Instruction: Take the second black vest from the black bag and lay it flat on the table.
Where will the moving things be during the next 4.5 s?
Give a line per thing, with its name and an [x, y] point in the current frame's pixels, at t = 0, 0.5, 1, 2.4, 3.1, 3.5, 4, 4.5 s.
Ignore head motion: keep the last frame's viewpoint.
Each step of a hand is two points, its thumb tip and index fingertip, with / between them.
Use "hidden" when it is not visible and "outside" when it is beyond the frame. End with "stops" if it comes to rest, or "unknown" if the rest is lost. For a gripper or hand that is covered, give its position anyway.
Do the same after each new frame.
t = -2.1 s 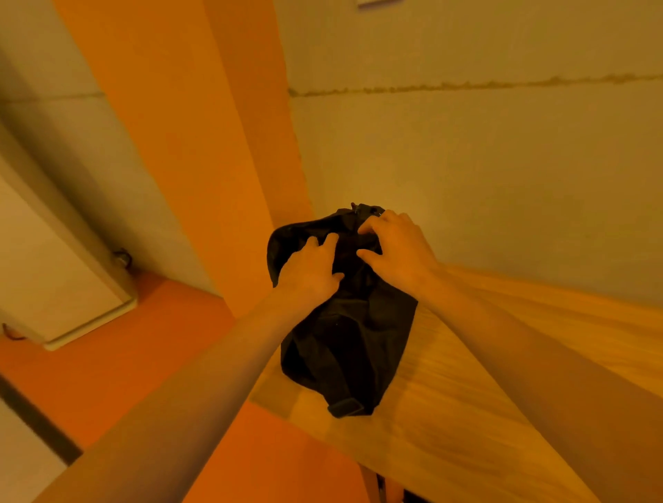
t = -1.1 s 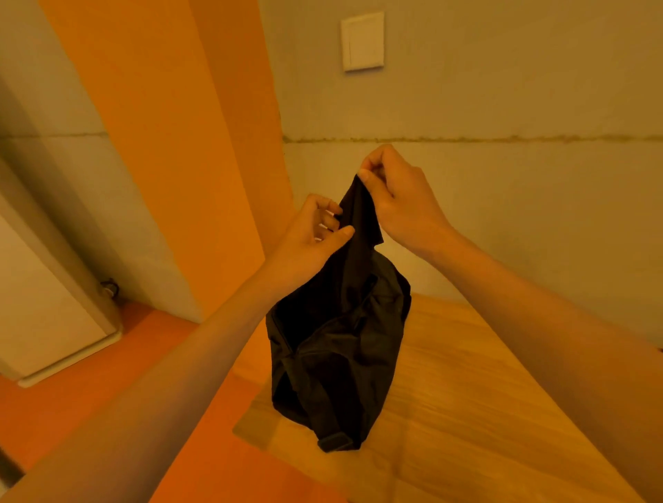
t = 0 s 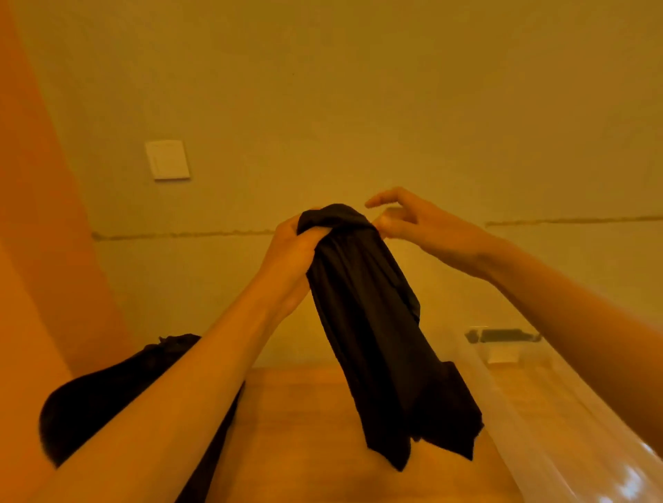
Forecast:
black sleeveless V-neck vest: [381, 332] [314, 362] [343, 370] [390, 350] [341, 342] [332, 347] [333, 353] [319, 368]
left hand: [335, 224]/[346, 215] [300, 234]/[315, 238] [322, 270]/[314, 241] [379, 213]/[385, 215] [275, 179]/[274, 204] [252, 185]/[256, 226] [269, 199]/[279, 180] [285, 225]/[274, 186]
right hand: [372, 216]/[365, 208] [337, 307]/[328, 298] [339, 262]/[342, 275] [364, 197]/[378, 206] [389, 218]/[392, 238] [414, 213]/[410, 216] [405, 248]/[404, 262] [393, 280]/[384, 318]

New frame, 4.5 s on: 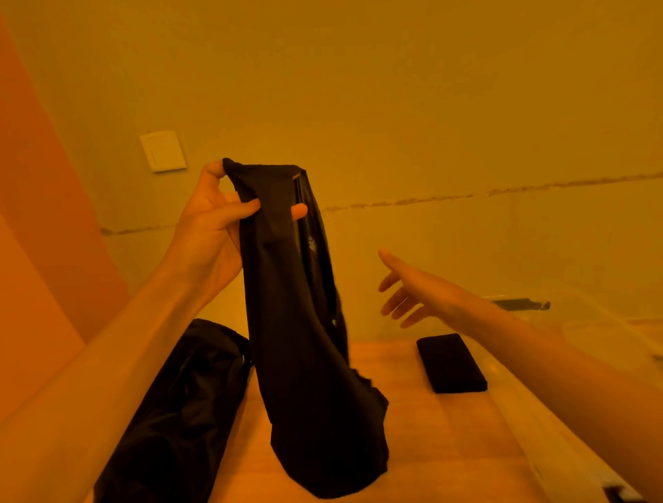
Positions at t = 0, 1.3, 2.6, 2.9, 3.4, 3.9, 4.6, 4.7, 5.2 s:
black sleeveless V-neck vest: [306, 337] [345, 291] [328, 261] [340, 256] [343, 271] [334, 285] [352, 411] [352, 414] [348, 422]
left hand: [263, 199]/[249, 162] [227, 180]/[218, 132] [146, 12]/outside outside outside outside [288, 297]/[284, 297] [291, 302]/[288, 302] [337, 369]/[329, 349]
right hand: [381, 250]/[378, 291] [434, 158]/[426, 153] [444, 2]/outside outside outside outside [386, 285]/[391, 288] [385, 292]/[390, 294] [356, 360]/[363, 347]

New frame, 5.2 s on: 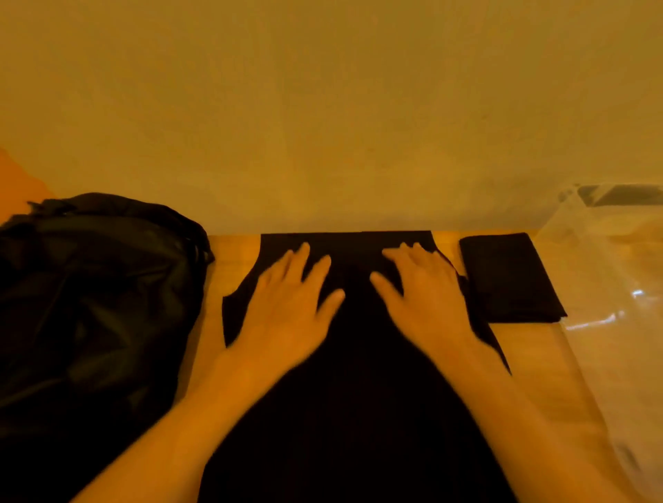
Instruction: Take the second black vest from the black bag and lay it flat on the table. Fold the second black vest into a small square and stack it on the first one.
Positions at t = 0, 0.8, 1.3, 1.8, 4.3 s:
black sleeveless V-neck vest: [354, 358] [358, 427] [368, 456] outside outside
left hand: [342, 285]/[329, 248] [246, 451]/[244, 366] outside outside outside
right hand: [373, 272]/[383, 248] [445, 440]/[442, 365] outside outside outside

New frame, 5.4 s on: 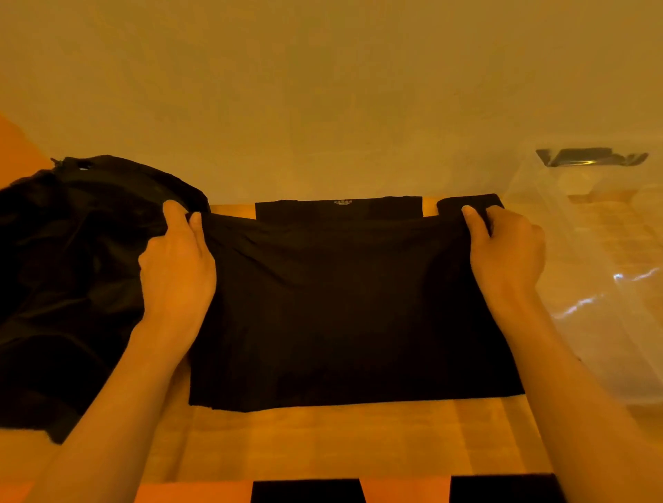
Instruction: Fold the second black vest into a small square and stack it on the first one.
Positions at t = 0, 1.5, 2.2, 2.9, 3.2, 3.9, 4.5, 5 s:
black sleeveless V-neck vest: [347, 306] [345, 362] [349, 353] [351, 351] [346, 348] [346, 363] [352, 373] [332, 368]
left hand: [191, 214]/[181, 221] [221, 456]/[206, 399] [217, 300]/[243, 269] [231, 282]/[232, 259] [280, 321]/[257, 275] [238, 398]/[213, 335] [260, 440]/[258, 376] [252, 465]/[256, 394]
right hand: [473, 204]/[485, 241] [470, 404]/[476, 337] [457, 275]/[476, 284] [473, 272]/[492, 260] [371, 295]/[381, 255] [451, 336]/[460, 288] [265, 301]/[272, 273] [222, 262]/[227, 267]

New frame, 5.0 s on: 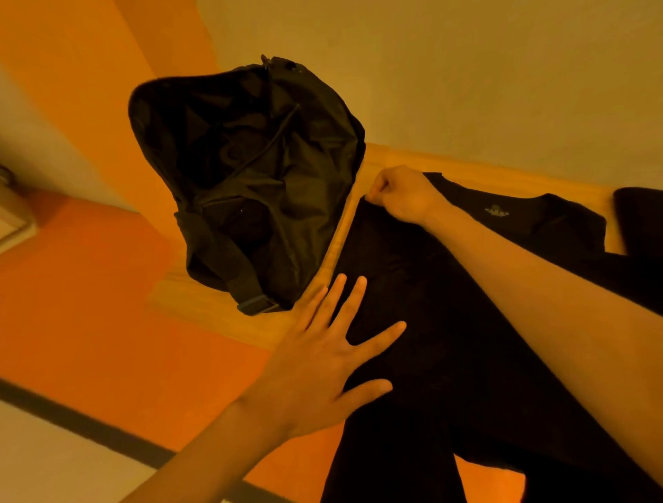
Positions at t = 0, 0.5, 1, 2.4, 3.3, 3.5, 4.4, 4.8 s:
black sleeveless V-neck vest: [471, 322] [470, 320] [484, 317] [508, 329] [465, 325] [470, 330] [470, 326] [485, 319]
left hand: [389, 377]/[401, 318] [407, 343]/[404, 281] [437, 273]/[422, 224] [343, 382]/[382, 352] [432, 202]/[422, 181] [428, 197]/[415, 190] [436, 170]/[432, 179] [446, 167]/[447, 168]
right hand: [368, 195]/[371, 200] [359, 189]/[369, 196] [514, 262]/[530, 230] outside/[661, 451] [555, 220]/[576, 212] [555, 214]/[566, 219] [559, 197]/[570, 202] [598, 192]/[607, 195]

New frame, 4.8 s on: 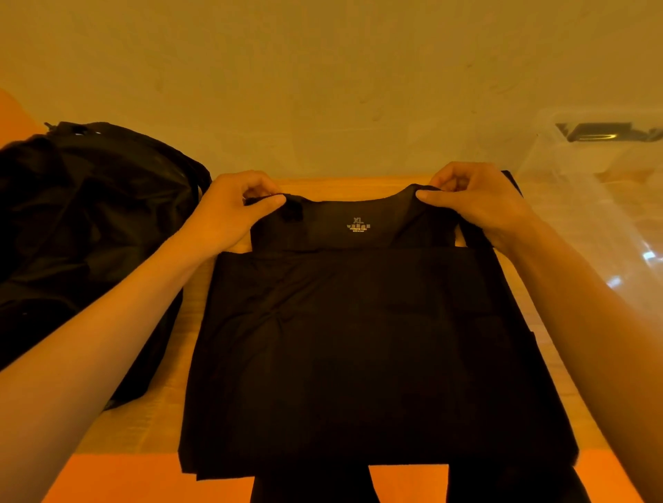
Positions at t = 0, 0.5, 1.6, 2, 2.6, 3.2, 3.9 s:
black sleeveless V-neck vest: [365, 330] [371, 351] [362, 351] [364, 344] [368, 347] [368, 354] [374, 351]
left hand: [281, 197]/[283, 198] [275, 294]/[279, 285] [310, 280]/[296, 230] [305, 280]/[296, 236] [291, 309]/[269, 255] [262, 465]/[262, 383] [492, 302]/[493, 255]
right hand: [415, 192]/[425, 192] [437, 296]/[442, 279] [393, 278]/[415, 229] [388, 268]/[407, 228] [440, 285]/[459, 243] [472, 430]/[477, 355] [565, 439]/[550, 471]

